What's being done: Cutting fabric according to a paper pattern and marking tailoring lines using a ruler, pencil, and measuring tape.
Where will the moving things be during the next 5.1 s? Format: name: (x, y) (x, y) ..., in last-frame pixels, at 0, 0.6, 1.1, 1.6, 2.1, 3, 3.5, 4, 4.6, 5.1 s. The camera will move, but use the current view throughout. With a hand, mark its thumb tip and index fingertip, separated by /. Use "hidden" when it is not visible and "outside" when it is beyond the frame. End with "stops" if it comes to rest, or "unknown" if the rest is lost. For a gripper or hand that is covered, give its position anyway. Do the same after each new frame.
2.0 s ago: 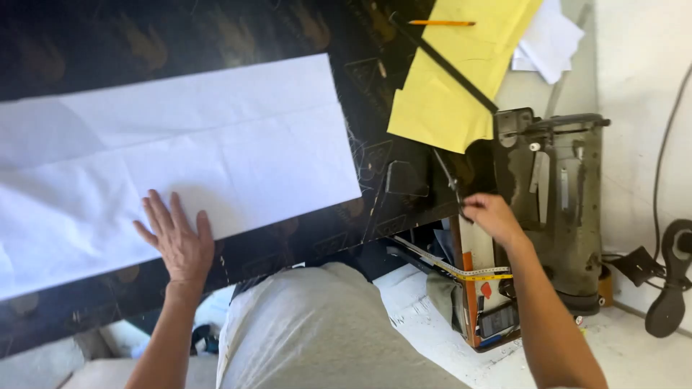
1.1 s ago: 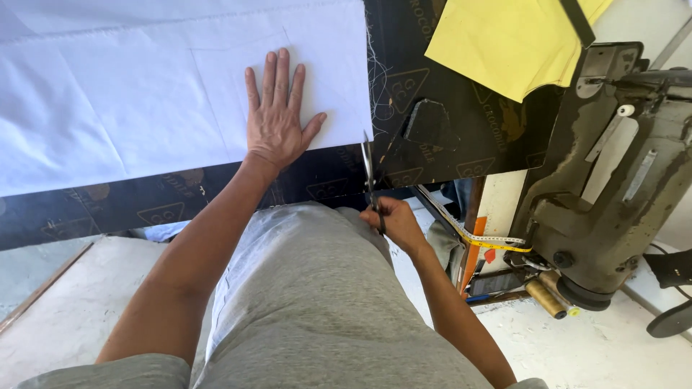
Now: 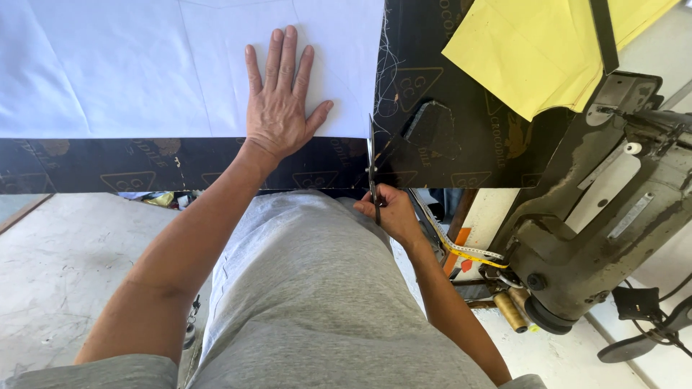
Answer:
metal tailor's scissors: (372, 171) (372, 168) (372, 153) (376, 141) (383, 133) (381, 112) (364, 99) (347, 88) (324, 75) (312, 65)
left hand: (336, 99)/(312, 45) (339, 103)/(312, 45) (338, 103)/(311, 45) (338, 102)/(312, 45) (336, 103)/(312, 44) (320, 84)/(299, 33) (298, 54)/(267, 1) stops
right hand: (354, 204)/(365, 206) (353, 198)/(373, 208) (352, 187)/(370, 193) (359, 177)/(382, 184) (372, 171)/(398, 175) (380, 156)/(410, 154) (363, 146)/(393, 148) (344, 132)/(371, 138) (317, 123)/(337, 135) (303, 109)/(329, 125)

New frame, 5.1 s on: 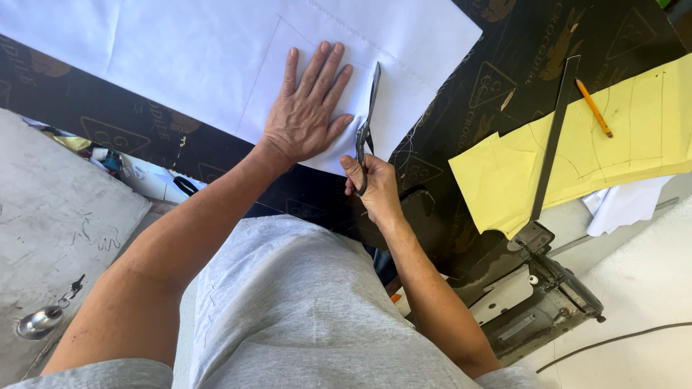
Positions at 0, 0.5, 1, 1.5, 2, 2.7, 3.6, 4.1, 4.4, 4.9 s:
metal tailor's scissors: (365, 130) (365, 124) (395, 123) (411, 73) (399, 69) (386, 59) (346, 60) (349, 59) (348, 77) (233, 222)
left hand: (358, 118)/(352, 64) (357, 117)/(353, 63) (350, 117)/(340, 70) (348, 117)/(340, 70) (350, 117)/(340, 69) (349, 117)/(339, 69) (348, 117)/(338, 69) (351, 119)/(339, 71) (342, 129)/(334, 79) (237, 96)/(259, 42)
right hand: (342, 159)/(354, 179) (340, 153)/(350, 174) (390, 146)/(398, 160) (420, 119)/(445, 108) (408, 111)/(438, 99) (399, 101)/(428, 91) (350, 110)/(380, 109) (347, 112)/(376, 107) (361, 119)/(375, 129) (215, 250)/(230, 272)

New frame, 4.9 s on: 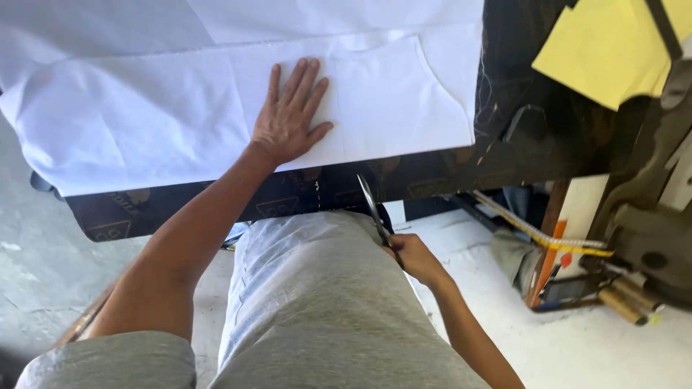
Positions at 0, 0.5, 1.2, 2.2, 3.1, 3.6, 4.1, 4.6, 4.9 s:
metal tailor's scissors: (377, 219) (363, 215) (350, 190) (347, 171) (340, 131) (339, 119) (337, 114) (350, 134) (425, 176)
left hand: (333, 124)/(327, 78) (332, 124)/(325, 77) (337, 126)/(326, 76) (332, 120)/(325, 75) (330, 119)/(322, 72) (330, 119)/(321, 73) (331, 119)/(320, 72) (322, 101)/(311, 55) (313, 64)/(296, 18)
right hand: (377, 246)/(397, 257) (352, 243)/(368, 253) (333, 217)/(347, 224) (329, 198)/(348, 212) (318, 157)/(343, 177) (318, 146)/(340, 163) (313, 140)/(339, 157) (332, 166)/(355, 185) (404, 203)/(415, 217)

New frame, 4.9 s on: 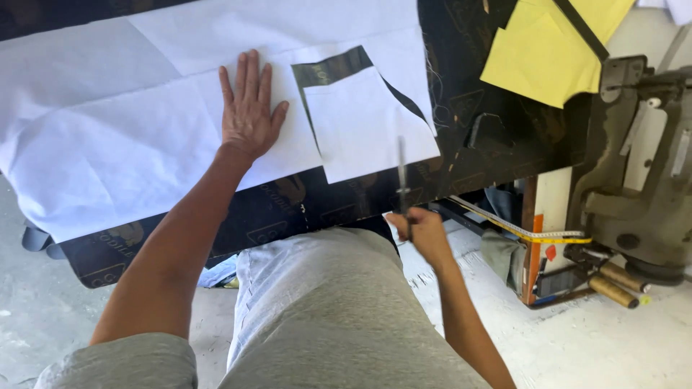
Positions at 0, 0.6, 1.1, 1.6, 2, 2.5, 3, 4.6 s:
metal tailor's scissors: (403, 190) (540, 147) (543, 157) (557, 144) stops
large white fabric sheet: (184, 108) (184, 108) (184, 108) (184, 108) (184, 108) (184, 108) (272, 39) (407, 114)
white sleeve-shaped fabric piece: (365, 130) (373, 132) (361, 155) (377, 157) (350, 163) (347, 158) (347, 148) (347, 148)
left hand: (288, 102)/(269, 66) (388, 152)/(388, 124) (397, 154)/(365, 142) (416, 158)/(420, 127) (366, 134)/(335, 125) (370, 168)/(369, 149) (270, 82)/(243, 80) unknown
right hand: (387, 217)/(399, 229) (519, 166)/(528, 177) (533, 182)/(539, 178) (588, 58)/(597, 43) (589, 38)/(592, 33) (475, 181)/(473, 175) (575, 235)/(569, 235) unknown

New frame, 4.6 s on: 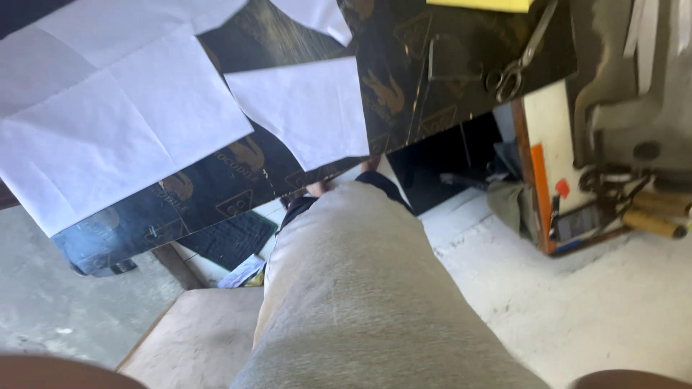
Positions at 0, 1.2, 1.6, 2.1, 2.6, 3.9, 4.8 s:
white sleeve-shaped fabric piece: (308, 108) (297, 97) (303, 104) (309, 100) stops
yellow and white measuring tape: hidden (436, 110) (433, 94) (441, 74) (453, 57) (421, 91) (424, 95)
orange pencil: outside outside outside outside outside outside (368, 5)

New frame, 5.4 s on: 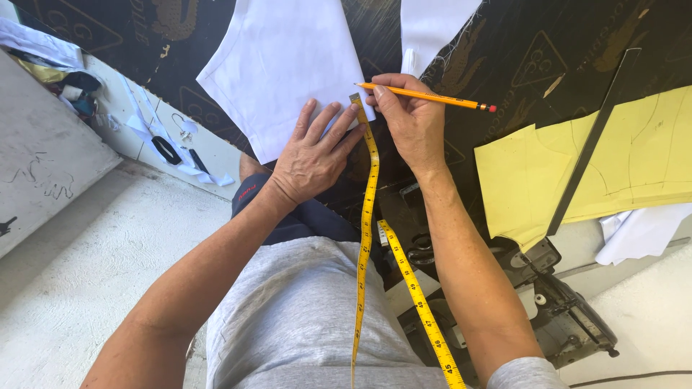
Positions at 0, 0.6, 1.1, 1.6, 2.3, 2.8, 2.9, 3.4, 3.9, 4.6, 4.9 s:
yellow and white measuring tape: (367, 227) (367, 227) (367, 228) (368, 230) (314, 252) (322, 257) stops
orange pencil: (426, 96) (423, 80) (425, 101) (392, 154) (399, 148) (344, 171) (345, 170) (346, 166) (349, 164) (329, 134) (322, 129)
left hand: (345, 148)/(368, 125) (343, 143)/(362, 116) (344, 144)/(363, 116) (346, 146)/(365, 115) (292, 179)/(296, 150) (294, 178)/(298, 154) stops
right hand: (375, 87)/(371, 79) (370, 83)/(368, 85) (379, 86)/(378, 91) (366, 127)/(364, 107) (372, 123)/(366, 104) (313, 153)/(304, 133) (315, 152)/(306, 131) (318, 148)/(309, 127) (319, 144)/(311, 125) (285, 133)/(279, 128) (279, 132)/(280, 130)

